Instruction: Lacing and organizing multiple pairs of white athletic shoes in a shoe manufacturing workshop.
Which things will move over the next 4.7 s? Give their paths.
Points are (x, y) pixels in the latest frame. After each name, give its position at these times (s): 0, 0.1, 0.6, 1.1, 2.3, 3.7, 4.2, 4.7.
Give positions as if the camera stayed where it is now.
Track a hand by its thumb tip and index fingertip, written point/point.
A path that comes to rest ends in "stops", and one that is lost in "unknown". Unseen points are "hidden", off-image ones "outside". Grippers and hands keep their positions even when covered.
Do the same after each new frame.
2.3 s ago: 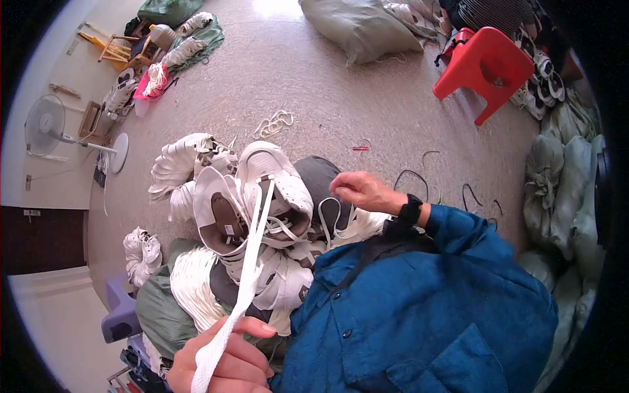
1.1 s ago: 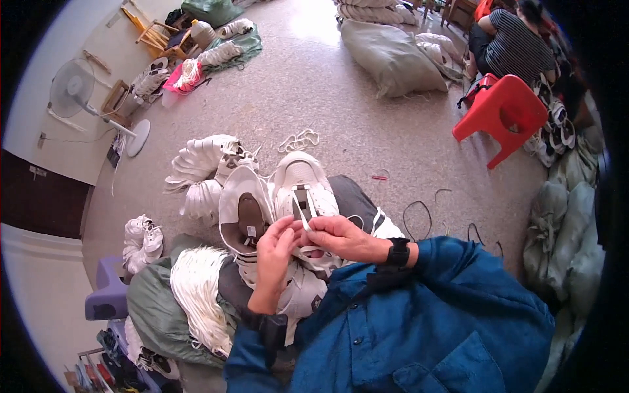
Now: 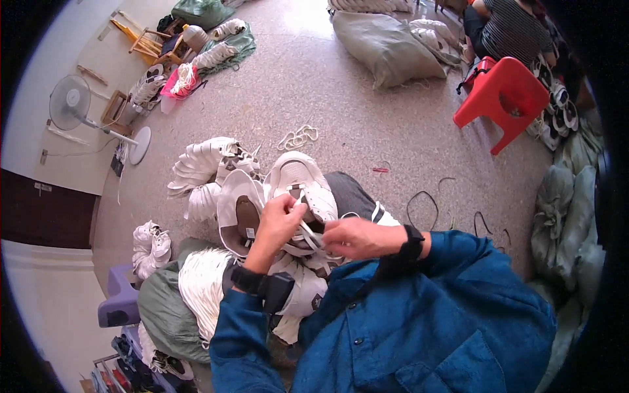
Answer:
flat white shoelace: (306, 224) (307, 213) (297, 192) (317, 188) (304, 193) (274, 212) (292, 196) (297, 191)
left hand: (302, 209)/(294, 212) (297, 208)/(294, 215) (188, 238)/(199, 238) (235, 245)/(232, 234) (326, 205)/(313, 192) (186, 273)/(194, 268) (300, 216)/(292, 209) (299, 203)/(296, 199)
right hand: (331, 248)/(332, 246) (343, 231)/(344, 228) (420, 155)/(424, 175) (480, 163)/(477, 171) (326, 188)/(327, 190) (320, 195)/(318, 183) (310, 203)/(312, 188) (309, 207)/(314, 198)

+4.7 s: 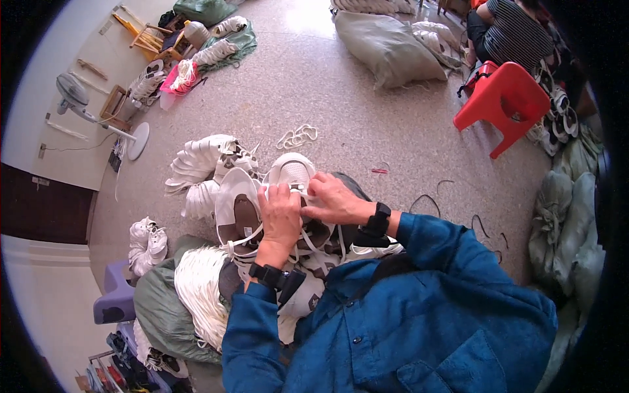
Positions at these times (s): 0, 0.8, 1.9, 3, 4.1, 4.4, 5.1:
flat white shoelace: (297, 191) (291, 199) (310, 182) (312, 184) (326, 195) (318, 195) (307, 204)
left hand: (298, 203)/(296, 199) (292, 266)/(284, 254) (274, 208)/(276, 201) (288, 188)/(286, 186) (286, 199)/(284, 195) (284, 190)/(282, 180) (287, 196)/(286, 189)
right hand: (308, 207)/(314, 197) (313, 209)/(314, 186) (368, 135)/(359, 137) (377, 169)/(372, 170) (455, 200)/(458, 205) (392, 193)/(396, 191) (332, 228)/(340, 226)

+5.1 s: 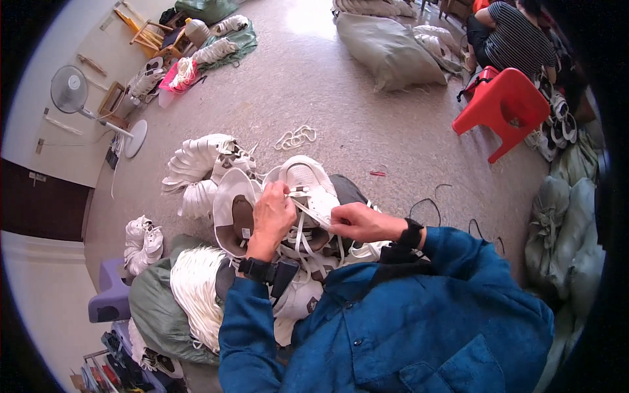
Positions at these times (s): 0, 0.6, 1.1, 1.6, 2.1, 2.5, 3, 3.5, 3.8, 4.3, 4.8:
flat white shoelace: (307, 206) (309, 215) (304, 195) (313, 191) (309, 199) (306, 194) (302, 196) (295, 198) (285, 209) (295, 197) (302, 198)
left hand: (287, 198)/(286, 191) (299, 197)/(295, 193) (206, 224)/(207, 215) (320, 214)/(314, 207) (326, 215)/(318, 208) (326, 213)/(319, 202) (316, 212)/(315, 203) (313, 206)/(315, 207) (219, 254)/(226, 253) (274, 222)/(268, 214) (296, 208)/(288, 196)
right hand: (332, 231)/(340, 230) (325, 244)/(326, 243) (402, 168)/(403, 188) (491, 124)/(487, 130) (338, 200)/(337, 205) (329, 193)/(330, 191) (322, 198)/(324, 194) (319, 214)/(323, 204) (330, 205)/(322, 186) (319, 195)/(319, 189) (318, 208)/(324, 206)

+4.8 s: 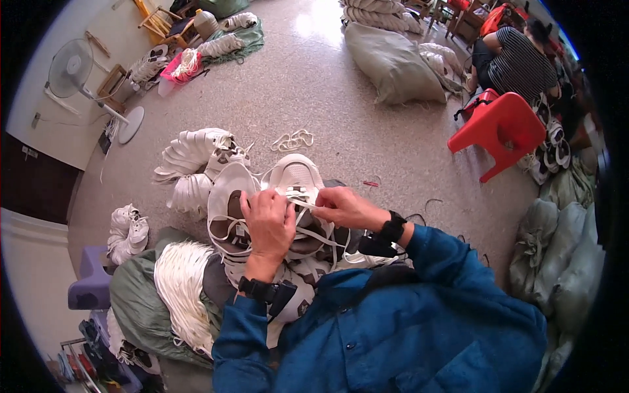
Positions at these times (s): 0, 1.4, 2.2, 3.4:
flat white shoelace: (299, 200) (296, 198) (287, 206) (308, 189)
left hand: (291, 210)/(285, 197) (279, 209)/(278, 194) (232, 246)/(237, 235) (269, 203)/(269, 200)
right hand: (314, 212)/(320, 210) (319, 219)/(315, 208) (319, 220)/(316, 207) (385, 152)/(378, 154)

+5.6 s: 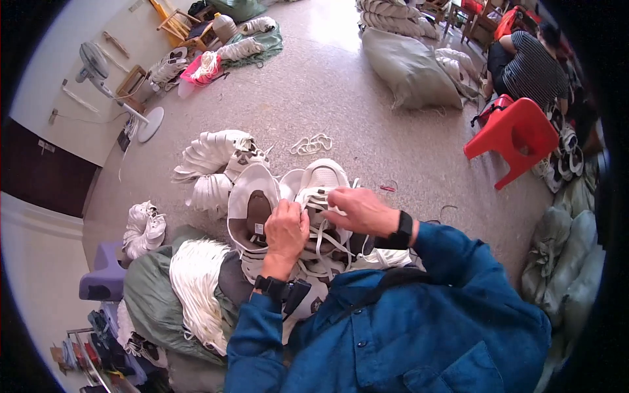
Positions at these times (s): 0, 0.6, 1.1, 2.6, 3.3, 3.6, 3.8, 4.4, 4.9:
white athletic shoe upper: (322, 206) (322, 205) (322, 206) (311, 205) (317, 204) (314, 204) (317, 208) (323, 210) (311, 200)
left hand: (305, 213)/(299, 210) (300, 208)/(295, 207) (299, 208)/(295, 208) (295, 223)/(290, 207) (329, 239)/(317, 220) (319, 240)/(299, 221) (311, 242)/(300, 226) (307, 233)/(311, 223) (314, 223)/(316, 214)
right hand: (332, 213)/(337, 203) (335, 226)/(340, 227) (320, 216)/(328, 216) (334, 221)/(331, 203) (342, 208)/(347, 212) (340, 195)/(340, 194) (330, 192)/(322, 198) (335, 209)/(326, 205) (343, 231)/(341, 211)

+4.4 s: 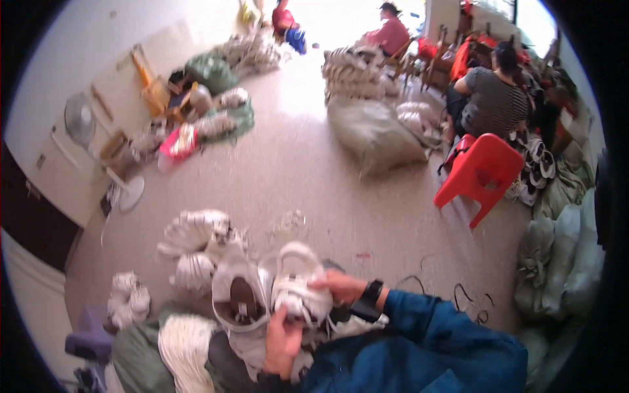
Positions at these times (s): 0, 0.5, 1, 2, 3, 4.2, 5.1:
white athletic shoe upper: (300, 286) (288, 278) (293, 279) (304, 281) (304, 280) (304, 284) (310, 287)
flat white shoelace: (298, 290) (287, 283) (287, 287) (273, 303) (298, 297) (278, 291) (282, 291)
left hand: (287, 308)/(290, 299) (293, 299)/(294, 290) (301, 303)/(297, 294) (301, 295)/(300, 287) (299, 294)/(302, 287) (298, 296)/(301, 288) (304, 297)/(304, 288)
right hand: (311, 284)/(302, 281) (320, 303)/(316, 286) (312, 282)/(314, 277) (296, 304)/(302, 310) (349, 294)/(354, 297) (299, 289)/(300, 285) (301, 289)/(306, 285)

